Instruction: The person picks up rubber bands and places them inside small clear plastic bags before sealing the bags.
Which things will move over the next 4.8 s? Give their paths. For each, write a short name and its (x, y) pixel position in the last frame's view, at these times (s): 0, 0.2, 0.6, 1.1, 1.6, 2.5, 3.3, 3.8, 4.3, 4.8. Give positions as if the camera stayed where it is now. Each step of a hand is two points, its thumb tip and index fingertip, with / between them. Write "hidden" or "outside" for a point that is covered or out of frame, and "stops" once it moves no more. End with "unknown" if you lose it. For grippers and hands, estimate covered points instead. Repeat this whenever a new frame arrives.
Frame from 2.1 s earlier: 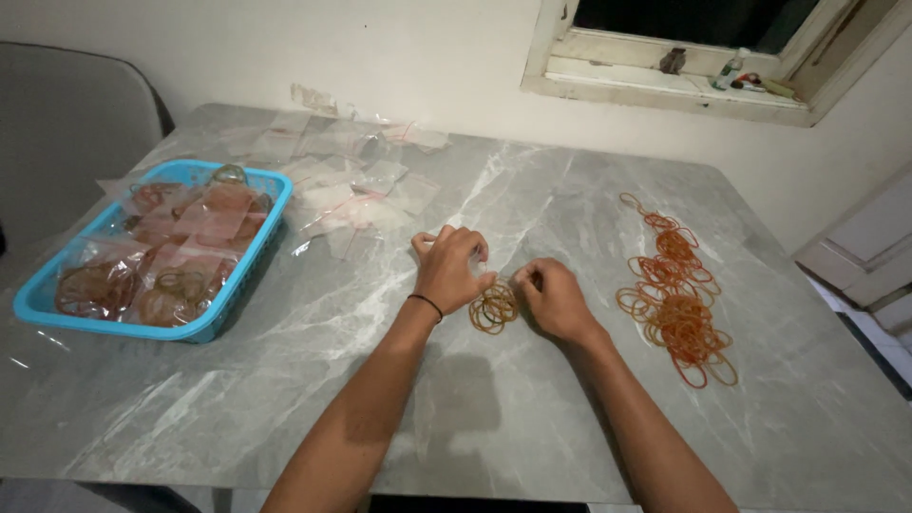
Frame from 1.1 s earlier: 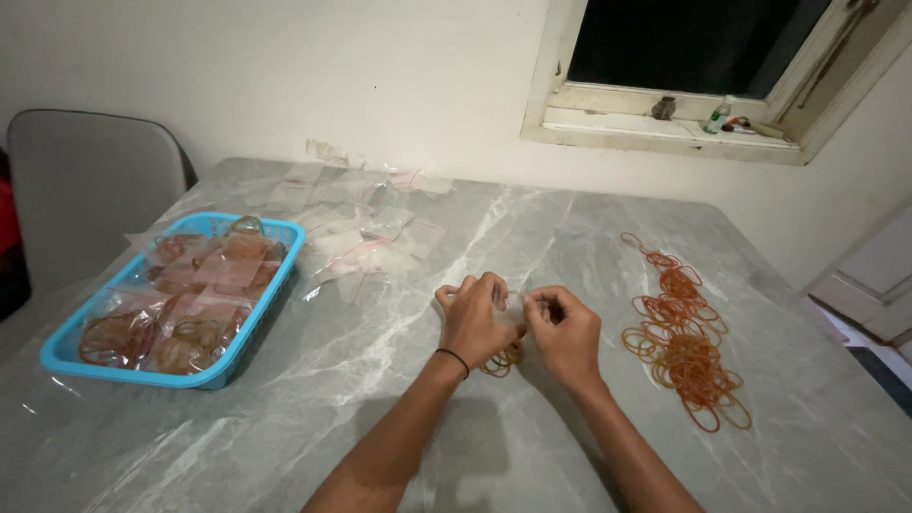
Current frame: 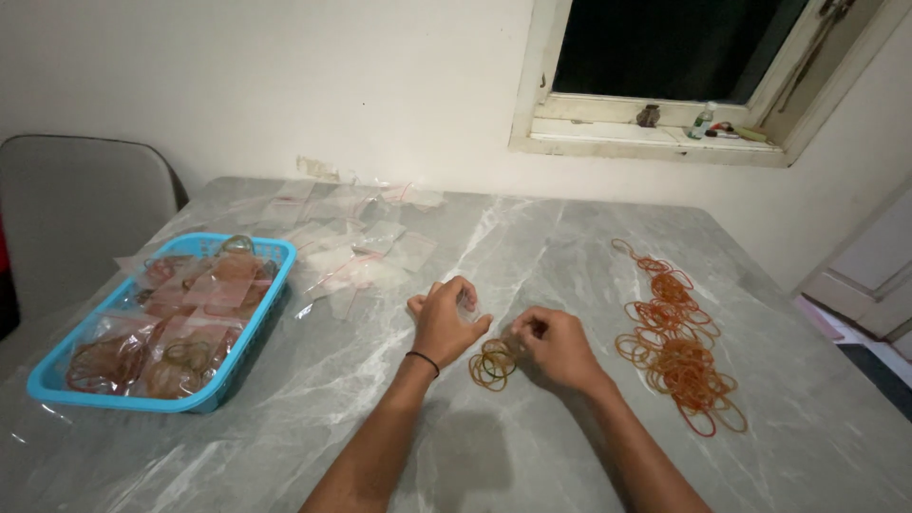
small clear zip bag: (467, 309) (473, 312) (482, 315) (504, 326) (473, 302) (468, 302) (513, 326) (482, 305) (472, 299) (466, 298)
tan rubber band: hidden (508, 329) (519, 313) (510, 321) hidden hidden hidden hidden hidden hidden
tan rubber band: hidden hidden hidden hidden (506, 344) (520, 311) (516, 324) hidden hidden hidden
tan rubber band: hidden hidden hidden hidden hidden hidden hidden hidden (495, 344) (514, 320)
left hand: (488, 323)/(474, 307) (488, 326)/(475, 309) (496, 330)/(483, 311) (518, 339)/(503, 319) (500, 315)/(480, 299) (489, 315)/(472, 295) (511, 334)/(506, 316) (515, 310)/(490, 297) (497, 310)/(476, 291) (487, 310)/(470, 292)
right hand: (521, 335)/(514, 329) (521, 329)/(520, 325) (538, 303)/(538, 302) (519, 309)/(515, 311) (511, 343)/(506, 334) (534, 307)/(534, 309) (533, 310)/(540, 314) (548, 293)/(536, 298) (510, 341)/(507, 333) (531, 312)/(529, 311)

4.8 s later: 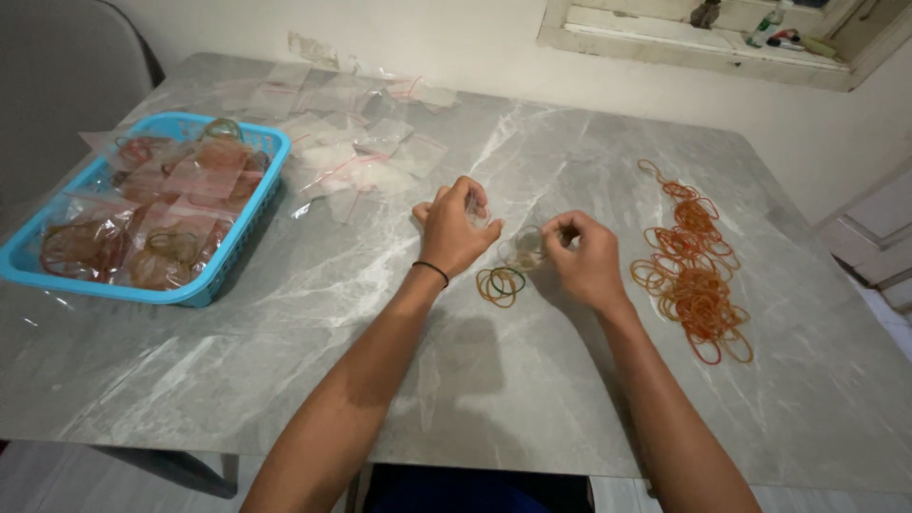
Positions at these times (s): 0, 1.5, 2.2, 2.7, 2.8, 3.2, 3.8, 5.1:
small clear zip bag: (479, 214) (486, 208) (490, 219) (510, 236) (513, 239) (519, 241) (473, 201) (525, 256)
tan rubber band: hidden (521, 307) (521, 307) (521, 307) (521, 307) (521, 307) (521, 307) (536, 247)
left hand: (500, 229)/(484, 206) (519, 219)/(497, 200) (506, 239)/(493, 211) (519, 250)/(513, 228) (523, 254)/(517, 230) (530, 256)/(519, 232) (505, 209)/(483, 195) (521, 267)/(529, 242)
right hand: (548, 234)/(545, 232) (544, 241)/(541, 238) (553, 234)/(556, 233) (551, 219)/(550, 220) (549, 218)/(549, 221) (550, 220)/(549, 222) (534, 296)/(531, 293) (549, 246)/(555, 244)

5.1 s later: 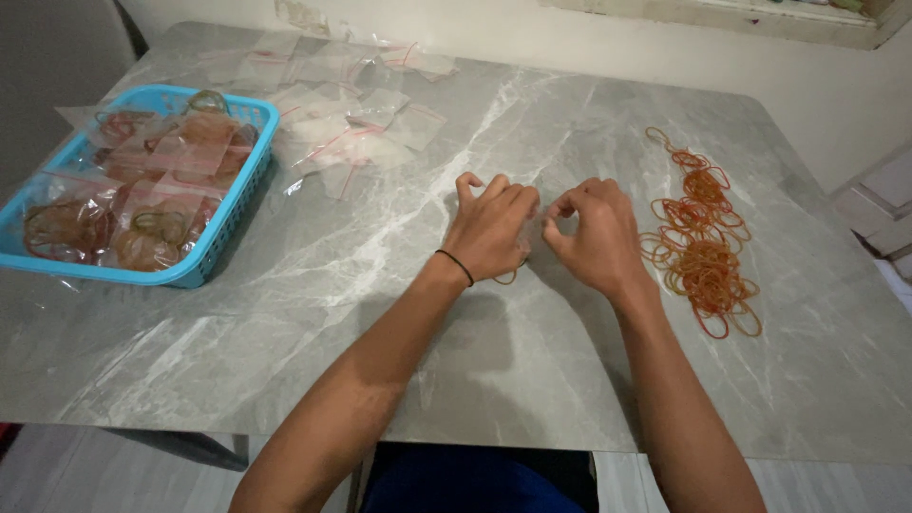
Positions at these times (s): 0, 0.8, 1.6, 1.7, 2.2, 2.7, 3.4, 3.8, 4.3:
small clear zip bag: (524, 232) (478, 182) (528, 226) (529, 226) (490, 187) (488, 188) (515, 218) (511, 209) (479, 178)
dark green rubber band: (508, 257) (508, 257) (508, 257) (508, 257) (508, 257) (508, 257) (534, 217) (523, 207) (480, 168)
left hand: (521, 244)/(529, 217) (508, 194)/(488, 176) (521, 241)/(524, 212) (523, 246)/(527, 215) (523, 201)/(500, 183) (514, 210)/(497, 185) (517, 241)/(519, 210) (524, 230)/(518, 204) (511, 189)/(491, 168)
right hand: (550, 221)/(556, 219) (507, 252)/(513, 252) (554, 217)/(543, 219) (544, 222)/(541, 220) (577, 181)/(563, 182) (524, 251)/(530, 243) (558, 216)/(556, 213) (555, 193)/(546, 197) (509, 251)/(513, 248)

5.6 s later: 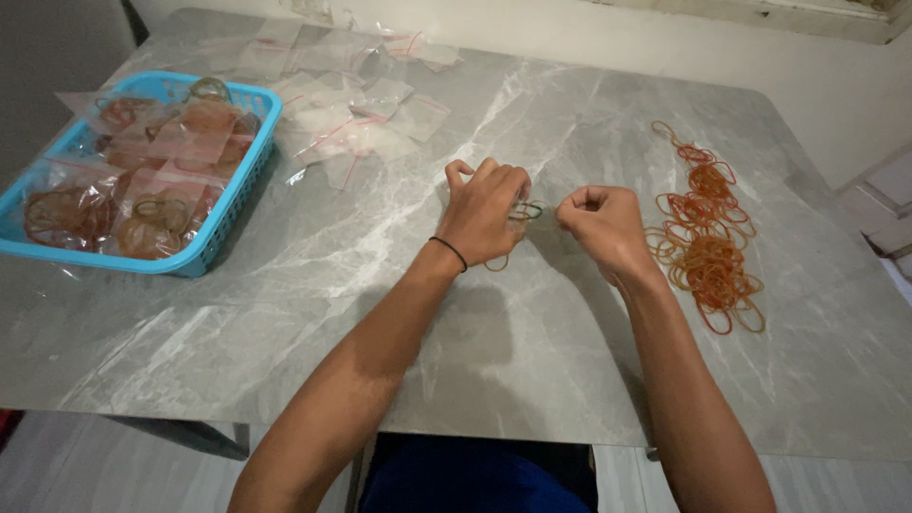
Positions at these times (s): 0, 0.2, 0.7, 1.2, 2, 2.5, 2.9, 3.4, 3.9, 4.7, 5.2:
small clear zip bag: (519, 209) (521, 219) (524, 216) (491, 177) (507, 202) (527, 225) (532, 224) (544, 232) (559, 248) (536, 223) (549, 234)
dark green rubber band: (526, 211) (531, 219) (531, 216) (495, 173) (515, 200) hidden hidden hidden hidden hidden hidden
tan rubber band: (544, 211) (546, 205) (538, 201) (508, 172) hidden hidden hidden hidden hidden hidden hidden
tan rubber band: (496, 259) (496, 259) (496, 259) (496, 259) (542, 196) (529, 219) hidden hidden hidden hidden hidden
left hand: (519, 227)/(523, 199) (520, 232)/(529, 203) (523, 235)/(528, 204) (518, 197)/(501, 169) (518, 220)/(512, 192) (526, 237)/(529, 212) (537, 242)/(536, 215) (546, 252)/(550, 223) (558, 265)/(564, 239) (530, 228)/(538, 205) (543, 238)/(560, 205)
right hand: (559, 213)/(562, 217) (559, 211)/(559, 211) (549, 193)/(549, 193) (537, 212)/(531, 206) (556, 197)/(554, 193) (536, 214)/(536, 205) (539, 216)/(533, 205) (543, 218)/(568, 196) (552, 242)/(567, 190) (585, 176)/(524, 214) (581, 179)/(520, 226)

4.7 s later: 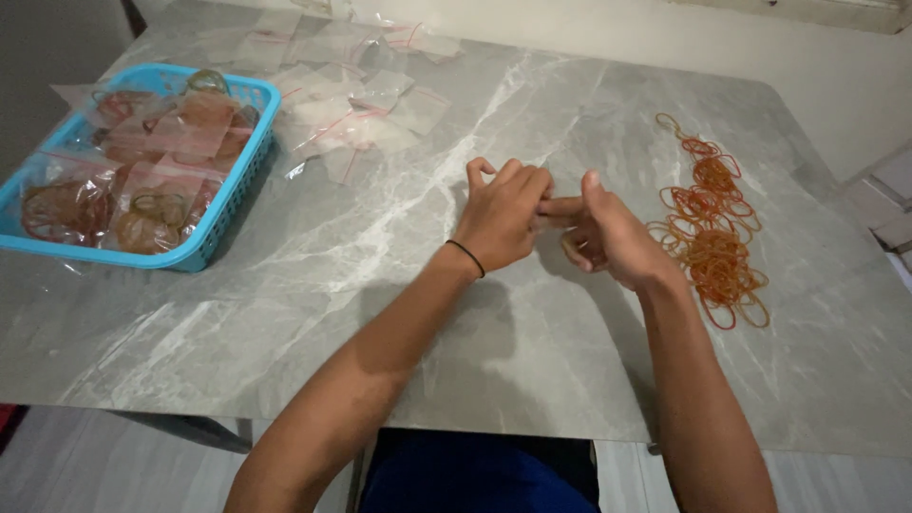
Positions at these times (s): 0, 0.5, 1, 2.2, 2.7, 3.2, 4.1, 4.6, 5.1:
left hand: (533, 223)/(541, 200) (545, 234)/(563, 200) (530, 218)/(551, 181) (546, 194)/(548, 185) (537, 180)/(540, 179) (542, 186)/(545, 180) (537, 181)/(536, 172) (534, 176)/(535, 169) (535, 173)/(533, 172)
right hand: (589, 171)/(527, 209) (585, 173)/(522, 222) (560, 183)/(530, 212) (562, 185)/(578, 154) (560, 176)/(557, 181) (547, 185)/(551, 182) (555, 180)/(556, 182) (560, 178)/(561, 181) (566, 176)/(564, 179)

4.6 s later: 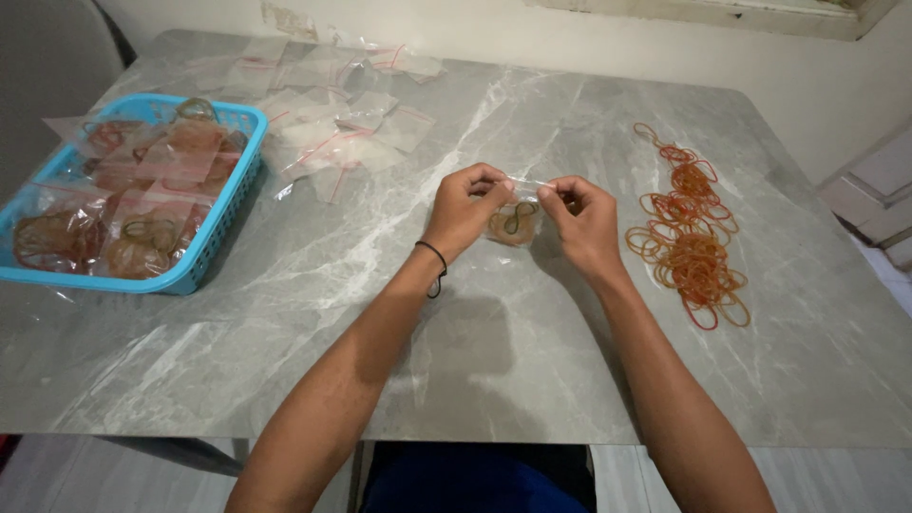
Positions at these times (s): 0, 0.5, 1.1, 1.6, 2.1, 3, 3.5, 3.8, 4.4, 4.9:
dark green rubber band: (517, 217) (520, 219) (520, 220) (517, 218) (517, 218) (509, 227) (507, 228) (504, 231) (519, 215) (523, 220)
left hand: (515, 188)/(515, 181) (515, 185)/(514, 183) (517, 197)/(515, 187) (514, 192)/(513, 182) (510, 189)/(512, 183) (521, 202)/(521, 190) (524, 206)/(522, 194) (520, 207)/(520, 196) (511, 196)/(513, 186) (517, 199)/(518, 188)
right hand: (540, 189)/(542, 191) (546, 186)/(544, 189) (541, 187)/(541, 193) (540, 189)/(540, 191) (543, 189)/(543, 191) (532, 197)/(533, 197) (530, 201)/(530, 196) (528, 203)/(530, 198) (541, 193)/(545, 189) (537, 194)/(542, 190)

